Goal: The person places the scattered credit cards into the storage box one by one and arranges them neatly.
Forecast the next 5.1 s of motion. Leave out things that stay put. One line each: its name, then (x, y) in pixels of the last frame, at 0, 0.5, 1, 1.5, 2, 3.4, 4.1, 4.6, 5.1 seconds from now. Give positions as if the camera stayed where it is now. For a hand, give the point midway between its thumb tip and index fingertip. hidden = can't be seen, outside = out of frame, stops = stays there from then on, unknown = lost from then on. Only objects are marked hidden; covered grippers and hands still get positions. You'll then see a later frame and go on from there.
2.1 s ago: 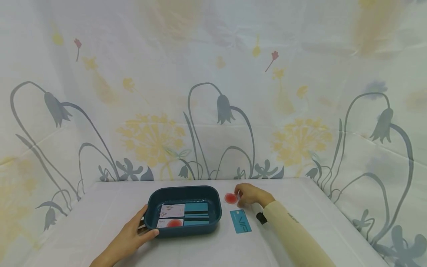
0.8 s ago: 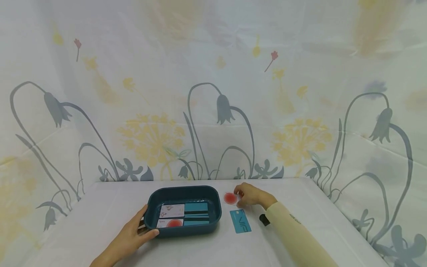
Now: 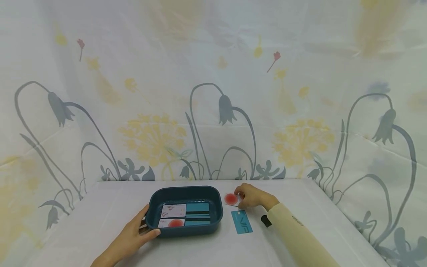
white card with red circles: (234, 200) (233, 198) (235, 191) (230, 184) (214, 186) (183, 191) (175, 198) (173, 206) (173, 209)
right hand: (237, 200) (237, 198) (239, 192) (233, 186) (219, 187) (188, 191) (181, 197) (180, 207) (180, 210)

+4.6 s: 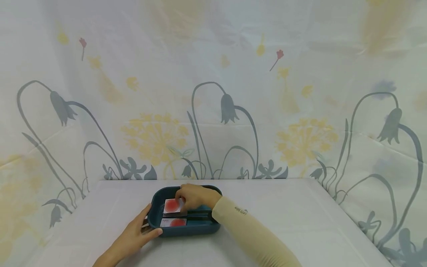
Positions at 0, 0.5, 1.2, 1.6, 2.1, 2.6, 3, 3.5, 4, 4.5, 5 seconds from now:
right hand: (182, 206) (182, 209) (181, 211) (181, 211) (181, 211) (180, 210) (180, 201) (189, 195) (206, 197) (223, 199) (233, 205)

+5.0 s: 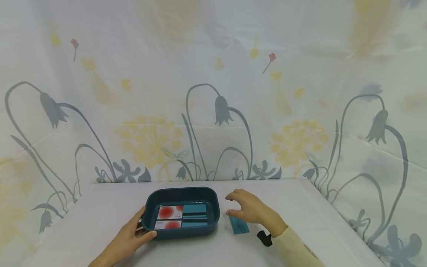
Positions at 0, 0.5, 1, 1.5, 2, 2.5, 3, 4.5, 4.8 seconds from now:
right hand: (228, 205) (235, 209) (236, 214) (235, 220) (235, 221) (239, 218) (242, 217) (247, 218) (247, 217)

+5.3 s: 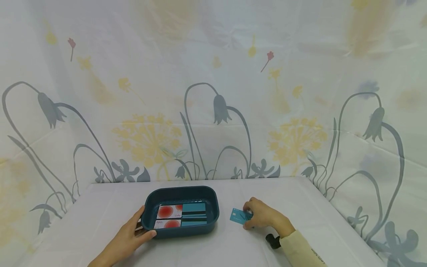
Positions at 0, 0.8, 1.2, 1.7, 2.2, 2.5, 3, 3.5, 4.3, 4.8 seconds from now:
teal VIP card: (242, 217) (242, 216) (242, 218) (242, 218) (241, 217) (242, 214) (241, 206) (235, 201) (216, 199) (205, 199)
right hand: (245, 218) (247, 218) (246, 219) (246, 218) (245, 217) (245, 214) (245, 206) (238, 201) (220, 198) (209, 199)

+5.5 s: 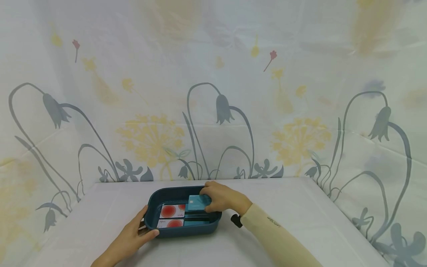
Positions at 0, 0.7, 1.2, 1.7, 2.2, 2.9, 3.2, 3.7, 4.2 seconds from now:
right hand: (205, 202) (201, 205) stops

